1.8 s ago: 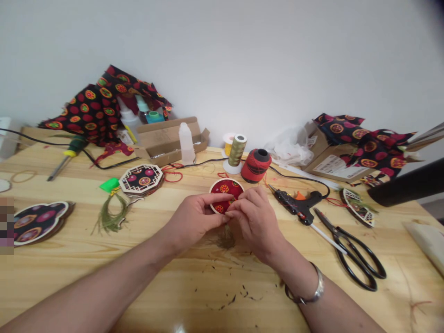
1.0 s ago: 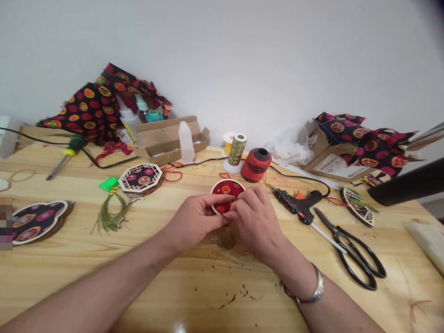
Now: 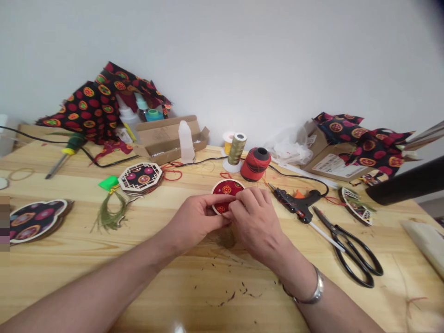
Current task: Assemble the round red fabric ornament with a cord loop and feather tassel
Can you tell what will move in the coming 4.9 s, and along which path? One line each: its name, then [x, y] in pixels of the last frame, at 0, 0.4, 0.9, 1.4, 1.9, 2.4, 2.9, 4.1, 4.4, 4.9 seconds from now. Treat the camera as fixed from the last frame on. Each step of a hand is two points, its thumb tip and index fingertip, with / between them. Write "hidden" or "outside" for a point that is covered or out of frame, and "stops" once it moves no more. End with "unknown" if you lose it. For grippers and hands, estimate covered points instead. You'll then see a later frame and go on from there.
round red fabric ornament with cord loop and green tassel: [228, 197] [228, 198] [227, 196] [225, 192] [226, 193] [226, 193] [226, 194] [219, 186] stops
left hand: [238, 218]/[238, 196] [237, 219]/[238, 197] [234, 215]/[234, 195] [233, 212]/[231, 194] [232, 213]/[231, 194] [231, 214]/[231, 195] [234, 213]/[232, 194] [226, 201]/[225, 184] stops
right hand: [232, 210]/[233, 215] [233, 208]/[234, 214] [259, 188]/[255, 201] [233, 204]/[229, 207] [229, 208]/[226, 209] [230, 207]/[227, 211] [232, 205]/[229, 213] [226, 219]/[233, 235] [226, 223]/[233, 237] [224, 227]/[232, 240]

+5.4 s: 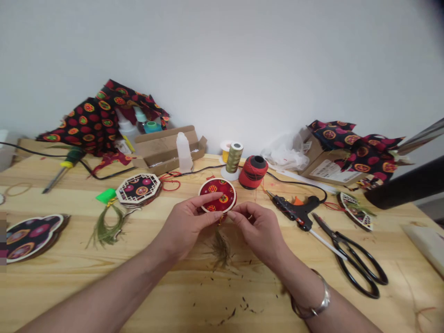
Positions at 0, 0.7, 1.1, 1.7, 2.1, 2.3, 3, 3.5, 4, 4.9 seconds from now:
round red fabric ornament with cord loop and green tassel: [217, 196] [219, 197] [219, 199] [224, 203] [227, 206] [228, 206] [234, 200] [232, 200] stops
left hand: [224, 211]/[223, 193] [225, 212]/[225, 195] [225, 214]/[225, 197] [231, 221]/[231, 200] [231, 226]/[234, 206] [232, 226]/[235, 201] [226, 209]/[218, 182] [236, 231]/[238, 220] [227, 207]/[221, 179] [230, 219]/[222, 180]
right hand: [230, 213]/[228, 218] [227, 217]/[227, 225] [228, 217]/[229, 225] [241, 197]/[238, 209] [236, 204]/[237, 213] [236, 203]/[237, 211] [244, 198]/[246, 207] [242, 199]/[245, 206] [243, 199]/[246, 207] [241, 198]/[238, 186]

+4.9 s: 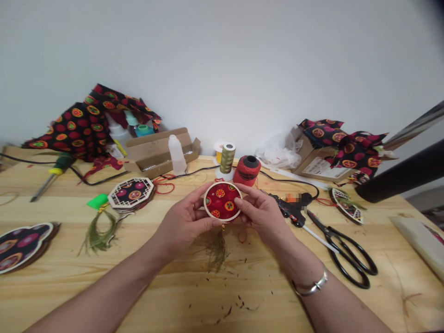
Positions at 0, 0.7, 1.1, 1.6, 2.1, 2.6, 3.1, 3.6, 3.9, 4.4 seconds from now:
left hand: [223, 219]/[215, 181] [222, 215]/[217, 181] [223, 220]/[217, 180] [222, 221]/[216, 180] [221, 210]/[216, 181] [218, 209]/[210, 180] [221, 213]/[212, 181] [219, 210]/[218, 189] [210, 200]/[211, 195] [213, 203]/[212, 203]
right hand: [234, 198]/[231, 187] [231, 223]/[227, 183] [230, 222]/[227, 183] [231, 222]/[228, 184] [230, 221]/[226, 185] [243, 196]/[236, 195] [237, 198]/[233, 202] [235, 199]/[237, 206] [235, 202]/[234, 206] [235, 204]/[234, 208]

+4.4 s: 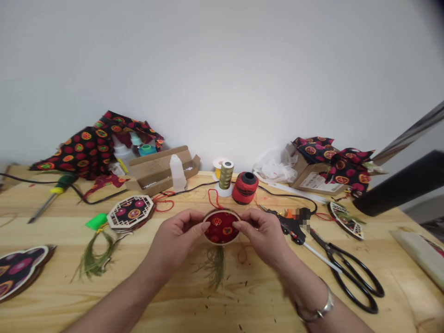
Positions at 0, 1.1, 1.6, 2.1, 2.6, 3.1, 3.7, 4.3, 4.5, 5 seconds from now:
round red fabric ornament with cord loop and green tassel: [222, 227] [223, 245] [224, 247] [223, 249] [222, 230] [223, 230] [219, 234] stops
left hand: [213, 222]/[211, 222] [203, 242]/[199, 241] unknown
right hand: [235, 223]/[234, 227] [242, 249]/[251, 245] [257, 260]/[258, 264] [252, 269]/[254, 256] [232, 222]/[240, 229] [232, 219]/[240, 229] [229, 223]/[239, 232] stops

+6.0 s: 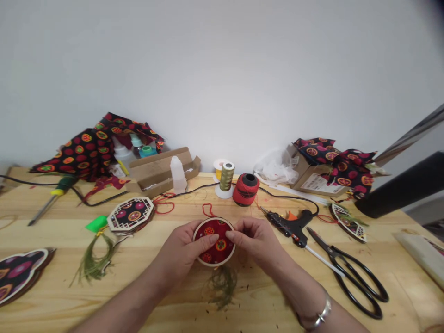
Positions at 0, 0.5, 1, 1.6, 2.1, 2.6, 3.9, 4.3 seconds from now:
round red fabric ornament with cord loop and green tassel: [214, 241] [214, 242] [215, 245] [212, 252] [212, 257] [212, 263] [224, 229] [223, 229]
left hand: [222, 234]/[224, 227] [221, 235]/[225, 227] [215, 227]/[221, 222] [212, 226]/[217, 228] [211, 226]/[213, 224] [212, 230]/[213, 231] [215, 225]/[223, 219] [215, 225]/[221, 222]
right hand: [224, 232]/[233, 239] [226, 234]/[231, 239] [225, 237]/[236, 243] [223, 244]/[234, 249] [225, 245]/[235, 247] [225, 250]/[236, 253] [235, 220]/[245, 230] [235, 221]/[244, 231]

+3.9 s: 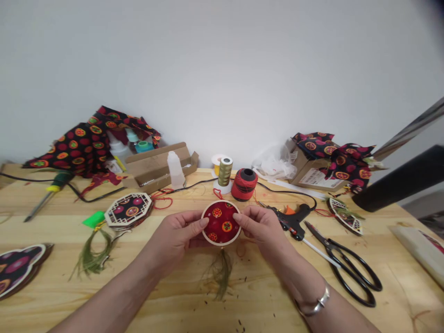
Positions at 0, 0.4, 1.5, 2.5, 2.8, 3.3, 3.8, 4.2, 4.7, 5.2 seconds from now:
round red fabric ornament with cord loop and green tassel: [221, 223] [221, 223] [220, 223] [214, 245] [213, 249] [217, 257] [214, 256] stops
left hand: [213, 219]/[220, 213] [213, 219]/[219, 216] [212, 219]/[217, 214] [208, 242]/[210, 240] [209, 246]/[208, 247] [214, 252]/[212, 257] [206, 251]/[208, 259] [207, 253]/[201, 228] [214, 276]/[210, 229] [212, 273]/[208, 229]
right hand: [233, 214]/[243, 224] [233, 215]/[242, 225] [231, 215]/[241, 224] [242, 241]/[213, 249] [234, 320]/outside [243, 276]/[233, 252] [225, 265]/[222, 241] [224, 265]/[221, 245] [217, 277]/[217, 241] [218, 273]/[218, 240]

